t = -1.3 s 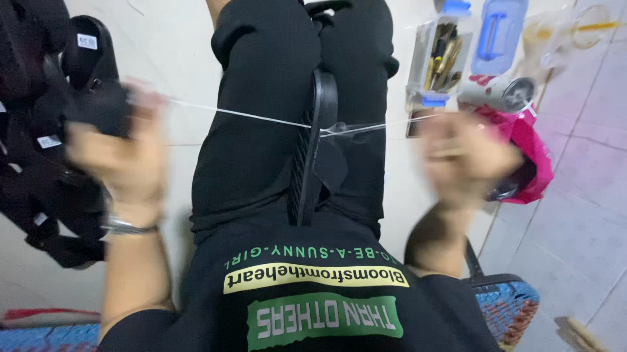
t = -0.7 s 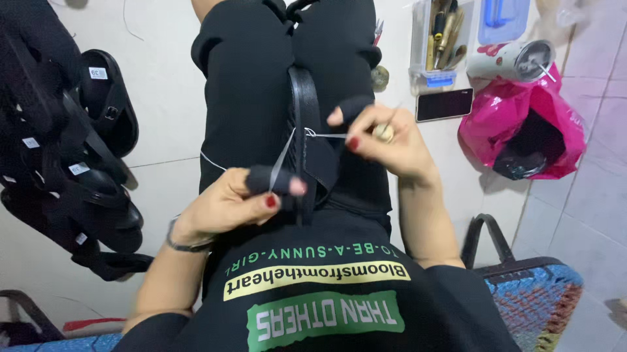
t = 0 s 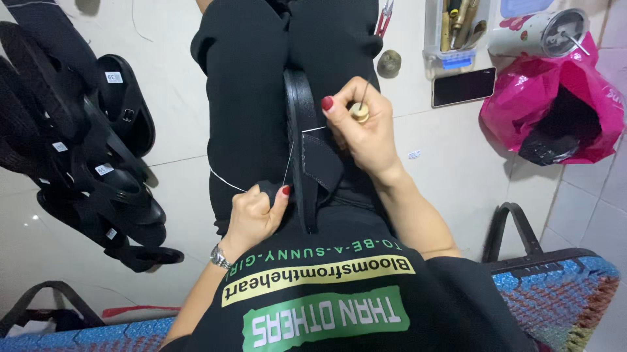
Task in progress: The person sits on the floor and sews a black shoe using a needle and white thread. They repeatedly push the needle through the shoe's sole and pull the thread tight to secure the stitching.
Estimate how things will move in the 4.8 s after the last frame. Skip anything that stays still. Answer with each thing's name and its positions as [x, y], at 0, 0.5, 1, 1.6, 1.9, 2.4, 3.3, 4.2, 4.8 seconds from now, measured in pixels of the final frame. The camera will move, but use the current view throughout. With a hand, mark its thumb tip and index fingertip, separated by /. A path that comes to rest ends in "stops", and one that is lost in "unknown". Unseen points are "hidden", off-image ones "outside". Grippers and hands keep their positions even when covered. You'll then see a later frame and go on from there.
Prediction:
black sandal: [307, 152] [307, 152] [306, 155] [298, 151] [304, 158] [309, 146] [291, 149] [300, 159] [300, 159]
wooden-handled sewing awl: [360, 110] [355, 121] [351, 130] [338, 125] [323, 134] [329, 119] [369, 149] [361, 147] [389, 149]
white thread: [308, 131] [306, 130] [304, 140] [304, 140] [298, 146] [296, 141] [295, 132] [308, 135] [297, 141]
left hand: [285, 195]/[260, 220] [163, 175]/[136, 189] [299, 185]/[280, 95] [290, 178]/[282, 88] [279, 160]/[262, 145] [255, 181]/[243, 179] [284, 161]/[258, 132] [278, 156]/[258, 131] [237, 154]/[224, 122]
right hand: [326, 103]/[341, 117] [410, 119]/[409, 92] [351, 143]/[315, 131] [342, 146]/[309, 126] [330, 147]/[328, 130] [336, 133]/[338, 122] [370, 177]/[356, 129] [363, 134]/[346, 137] [374, 162]/[362, 118]

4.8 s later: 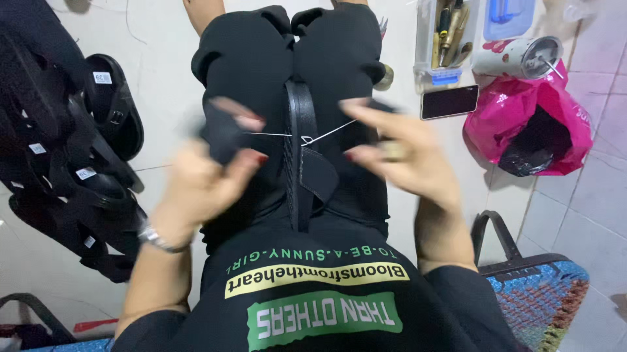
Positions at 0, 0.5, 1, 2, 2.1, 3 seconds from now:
wooden-handled sewing awl: [391, 151] [383, 93] [361, 104] [325, 122] [331, 124] [387, 151]
white thread: [307, 140] [311, 143] [300, 142] [271, 122] [271, 122] [300, 132]
left hand: [242, 153]/[232, 121] [286, 172]/[239, 182] [112, 121]/[76, 129] [297, 173]/[290, 85] [294, 167]/[282, 98] [311, 156]/[281, 119]
right hand: [377, 163]/[366, 122] [358, 97]/[362, 107] [414, 116]/[413, 92] [330, 144]/[306, 123] [327, 141]/[312, 124] [388, 173]/[370, 137]

